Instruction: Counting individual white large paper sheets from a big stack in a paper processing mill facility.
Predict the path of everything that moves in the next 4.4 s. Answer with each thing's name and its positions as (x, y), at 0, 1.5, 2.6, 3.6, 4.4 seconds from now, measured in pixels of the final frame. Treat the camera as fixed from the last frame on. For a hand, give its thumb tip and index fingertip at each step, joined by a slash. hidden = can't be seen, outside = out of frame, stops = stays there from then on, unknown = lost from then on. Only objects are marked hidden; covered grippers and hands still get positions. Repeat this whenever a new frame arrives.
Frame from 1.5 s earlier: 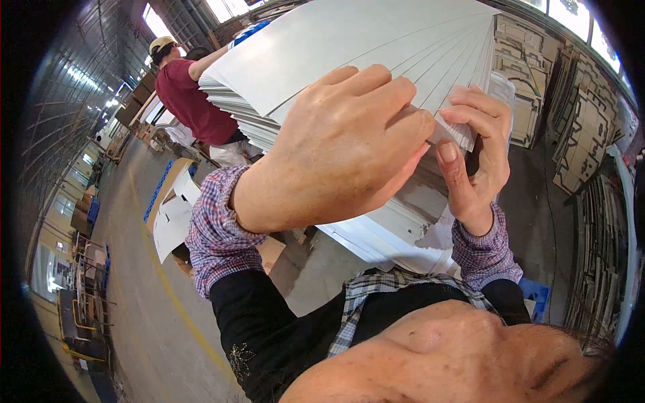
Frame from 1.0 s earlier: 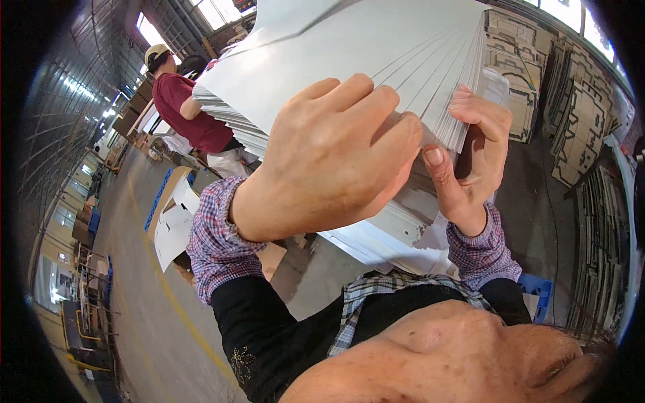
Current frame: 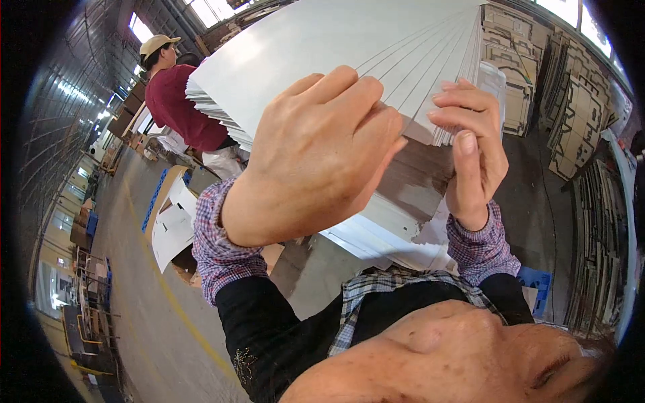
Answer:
fanned bunch of large white paper sheets: (348, 42) (348, 36) (343, 36) (321, 69) (321, 69)
left hand: (379, 135)/(387, 119) (407, 121)/(419, 113) (420, 112)/(424, 105) (368, 225)/(362, 231) (397, 237)/(391, 239)
right hand: (436, 140)/(431, 115) (409, 148)/(420, 117) (417, 146)/(428, 115) (466, 180)/(466, 184) (455, 196)/(456, 188)

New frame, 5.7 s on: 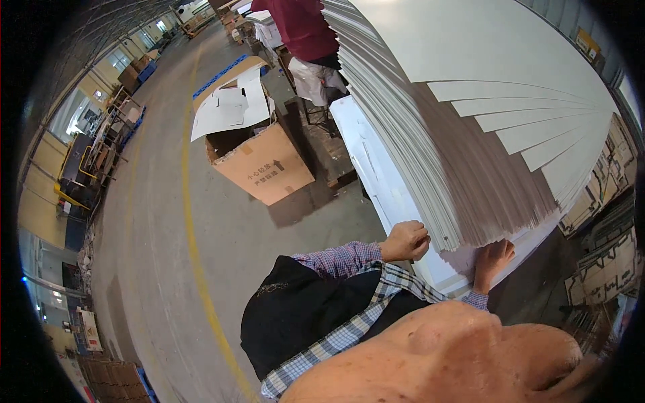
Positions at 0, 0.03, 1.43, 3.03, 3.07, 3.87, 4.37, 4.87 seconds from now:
fanned bunch of large white paper sheets: (494, 65) (494, 65) (494, 65) (494, 65) (494, 65) (507, 68) (510, 68) (503, 64)
left hand: (426, 242)/(419, 240) (426, 242)/(419, 240) (425, 242)/(419, 239) (450, 97)/(468, 91) (456, 100)/(474, 96) (490, 132)/(515, 132) (499, 160)/(529, 152) (497, 160)/(532, 146)
right hand: (490, 244)/(500, 236) (490, 244)/(500, 236) (491, 243)/(499, 235) (488, 243)/(497, 236) (488, 244)/(497, 236) (488, 244)/(496, 236) (487, 243)/(495, 236) (570, 222)/(577, 211)

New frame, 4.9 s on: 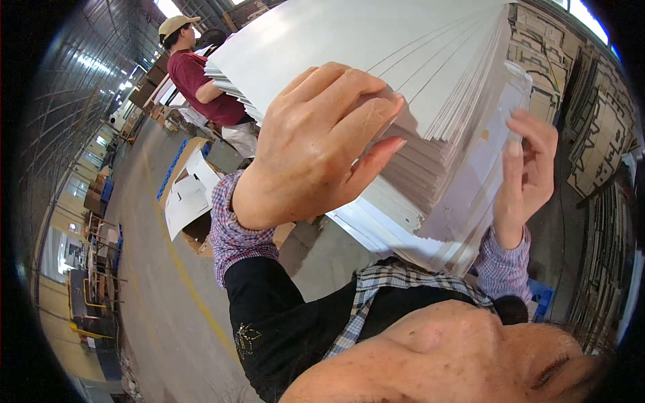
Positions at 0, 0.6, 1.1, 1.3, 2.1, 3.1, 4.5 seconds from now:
fanned bunch of large white paper sheets: (363, 42) (368, 30) (364, 28) (365, 27) (373, 25) stops
left hand: (381, 136)/(399, 103) (397, 130)/(413, 101) (406, 102)/(417, 93) (403, 110)/(421, 99) (426, 157)/(399, 90) (395, 116)/(405, 99) (395, 104)/(405, 96)
right hand: (509, 139)/(511, 123) (429, 134)/(445, 97) (418, 139)/(433, 109) (414, 139)/(428, 108) (423, 141)/(426, 106) (434, 135)/(454, 99) (423, 142)/(437, 112)

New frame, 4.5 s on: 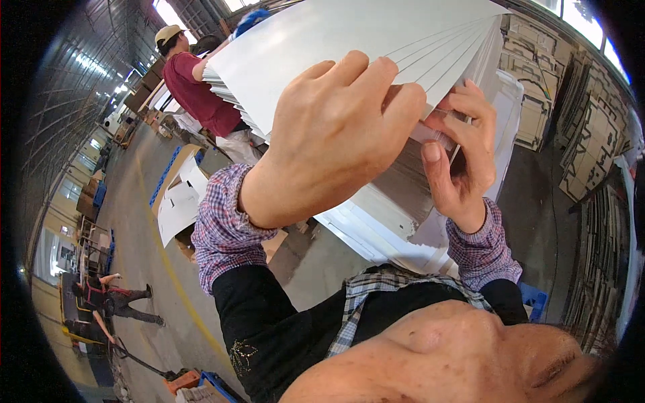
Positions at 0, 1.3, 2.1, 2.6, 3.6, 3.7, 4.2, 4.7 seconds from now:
fanned bunch of large white paper sheets: (361, 38) (358, 41) (362, 41) (356, 45) (374, 39) (373, 38) (361, 41) (363, 40)
left hand: (384, 112)/(393, 104) (390, 138)/(400, 110) (382, 117)/(387, 110) (389, 131)/(394, 111) (394, 121)/(411, 112) (393, 124)/(400, 115) (397, 143)/(412, 119) (395, 119)/(412, 105)
right hand: (411, 148)/(424, 119) (422, 144)/(436, 110) (413, 146)/(425, 117) (430, 139)/(451, 106) (411, 145)/(427, 114) (413, 145)/(427, 114) (432, 145)/(441, 110) (428, 144)/(450, 109)

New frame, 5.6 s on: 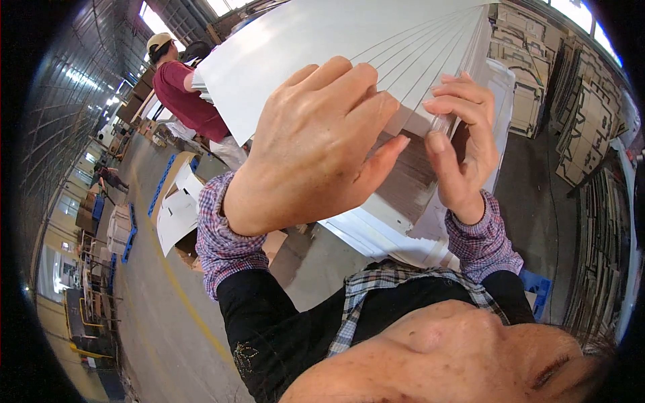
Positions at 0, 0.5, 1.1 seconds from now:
fanned bunch of large white paper sheets: (343, 40) (338, 38) (347, 27)
left hand: (382, 135)/(391, 111) (392, 131)/(405, 105) (397, 101)/(401, 89)
right hand: (426, 135)/(428, 103) (420, 135)/(443, 96) (413, 140)/(426, 107)

